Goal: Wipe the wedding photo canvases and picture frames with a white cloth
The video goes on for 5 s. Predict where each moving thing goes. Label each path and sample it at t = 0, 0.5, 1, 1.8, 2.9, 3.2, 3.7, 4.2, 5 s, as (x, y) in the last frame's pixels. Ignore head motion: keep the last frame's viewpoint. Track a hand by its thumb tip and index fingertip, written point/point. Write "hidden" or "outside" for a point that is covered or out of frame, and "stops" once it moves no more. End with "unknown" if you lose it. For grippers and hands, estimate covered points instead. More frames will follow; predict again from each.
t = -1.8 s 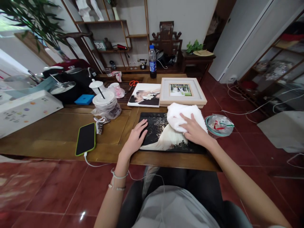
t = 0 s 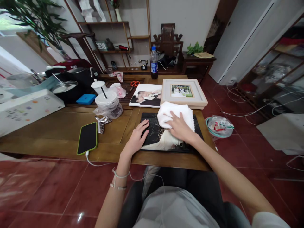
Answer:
white cloth: (175, 115) (172, 144) (170, 122) (183, 123) (167, 113) (158, 113) (197, 121) (173, 143) (192, 150)
right hand: (173, 129)/(164, 124) (190, 163)/(174, 165) (169, 136)/(159, 133) (177, 136)/(168, 130) (165, 122)/(157, 121) (157, 123)/(148, 121) (198, 134)/(189, 130) (192, 164)/(175, 165) (212, 175)/(195, 177)

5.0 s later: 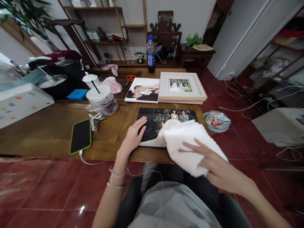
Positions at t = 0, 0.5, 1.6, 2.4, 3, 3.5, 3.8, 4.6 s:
white cloth: (191, 146) (189, 112) (184, 108) (179, 120) (179, 140) (180, 119) (182, 111) (181, 110)
right hand: (211, 171)/(194, 173) (191, 125)/(187, 124) (188, 121)/(178, 119) (189, 136)/(177, 135) (192, 162)/(175, 163) (191, 134)/(180, 133) (184, 124)/(173, 121) (185, 123)/(175, 120)

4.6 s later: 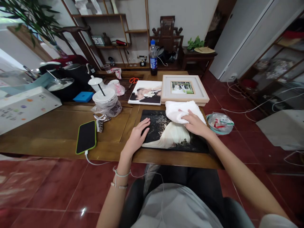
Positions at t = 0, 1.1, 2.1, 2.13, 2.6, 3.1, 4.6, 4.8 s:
white cloth: (183, 112) (180, 112) (173, 114) (173, 115) (172, 138) (171, 124) (186, 113) (195, 113)
right hand: (188, 125)/(177, 122) (181, 125)/(170, 120) (173, 128)/(162, 123) (173, 130)/(162, 125) (178, 159)/(165, 156) (166, 139)/(158, 134) (190, 125)/(182, 119) (200, 126)/(192, 122)

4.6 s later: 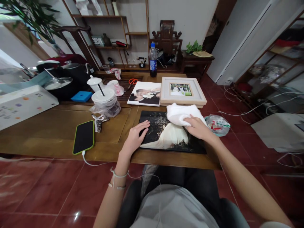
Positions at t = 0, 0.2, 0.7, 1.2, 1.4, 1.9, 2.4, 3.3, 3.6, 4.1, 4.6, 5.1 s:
white cloth: (184, 115) (193, 115) (173, 142) (195, 121) (199, 143) (188, 125) (185, 128) (180, 117) (178, 149) (174, 117) (172, 135) (173, 122)
right hand: (188, 126)/(180, 121) (198, 127)/(189, 123) (187, 162)/(171, 161) (199, 135)/(190, 131) (205, 164)/(190, 161) (198, 139)/(186, 138) (192, 146)/(179, 143) (184, 131)/(174, 127) (193, 173)/(175, 173) (180, 130)/(170, 127) (178, 156)/(166, 155) (178, 137)/(166, 132)

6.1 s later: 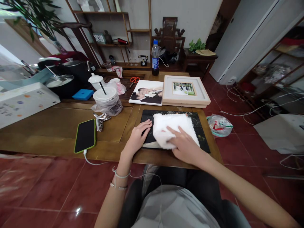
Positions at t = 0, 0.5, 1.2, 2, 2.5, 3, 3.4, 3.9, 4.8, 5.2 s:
white cloth: (174, 130) (171, 124) (190, 120) (180, 143) (166, 113) (171, 114) (196, 117) (186, 146) (199, 148) (187, 128)
right hand: (176, 148)/(164, 142) (167, 139)/(158, 134) (186, 134)/(178, 127) (191, 165)/(177, 163) (163, 123)/(155, 119) (173, 125)/(165, 121) (199, 128)/(190, 125) (206, 171)/(190, 170) (214, 171)/(198, 170) (197, 144)/(184, 141)

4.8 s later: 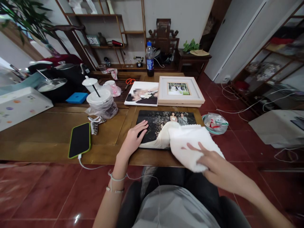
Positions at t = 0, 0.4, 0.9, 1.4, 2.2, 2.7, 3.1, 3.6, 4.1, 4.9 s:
white cloth: (194, 146) (182, 127) (178, 125) (173, 128) (172, 156) (174, 113) (157, 148) (188, 121) (150, 112) (189, 122)
left hand: (147, 130)/(151, 127) (147, 130)/(151, 127) (147, 130)/(151, 127) (147, 130)/(151, 127) (147, 130)/(151, 127) (144, 128)/(149, 123) (141, 127)/(147, 120) (147, 131)/(152, 128) stops
right hand: (209, 168)/(194, 168) (192, 143)/(180, 140) (183, 141)/(170, 138) (180, 144)/(167, 142) (180, 181)/(163, 178) (171, 126)/(163, 121) (154, 172)/(148, 170) (192, 134)/(183, 133) (149, 122)/(142, 122) (194, 137)/(183, 134)

